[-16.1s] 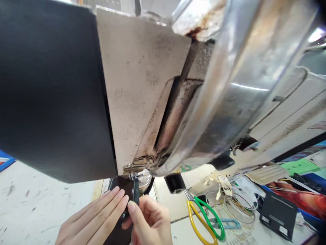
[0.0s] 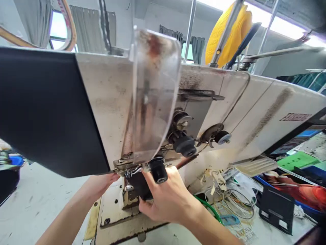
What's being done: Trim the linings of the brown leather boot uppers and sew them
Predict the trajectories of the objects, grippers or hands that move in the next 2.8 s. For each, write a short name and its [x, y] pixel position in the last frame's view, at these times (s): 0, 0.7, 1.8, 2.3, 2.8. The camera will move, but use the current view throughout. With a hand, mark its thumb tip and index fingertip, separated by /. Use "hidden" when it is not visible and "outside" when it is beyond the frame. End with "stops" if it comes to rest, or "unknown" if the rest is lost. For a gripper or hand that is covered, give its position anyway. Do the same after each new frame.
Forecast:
dark brown leather boot upper: [140, 187] [147, 195] [139, 203] stops
left hand: [117, 156]/[118, 162] [132, 190]/[129, 218] [126, 175]/[126, 178] [128, 180]/[126, 177] [123, 176]/[123, 186]
right hand: [144, 195]/[142, 181] [160, 221]/[143, 173] [155, 206]/[139, 174] [156, 220]/[139, 176] [156, 217]/[140, 176]

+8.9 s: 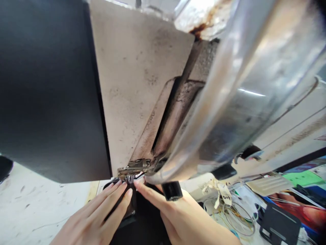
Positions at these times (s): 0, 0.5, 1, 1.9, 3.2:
dark brown leather boot upper: [144, 219] [142, 219] [147, 225] [126, 221] [125, 221]
right hand: [164, 207]/[133, 184] [159, 217]/[152, 183] [182, 191]/[166, 184] [141, 209]/[133, 206] [139, 192]/[131, 186]

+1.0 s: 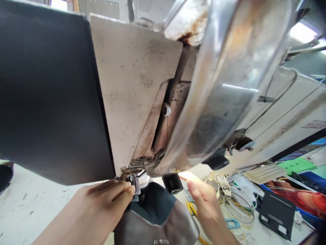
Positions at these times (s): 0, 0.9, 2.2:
dark brown leather boot upper: [153, 219] [132, 217] [132, 218]
left hand: [109, 201]/[125, 207] [117, 219]/[132, 204] [121, 196]/[129, 187]
right hand: [184, 185]/[169, 180] [146, 205]/[138, 203] [142, 190]/[134, 184]

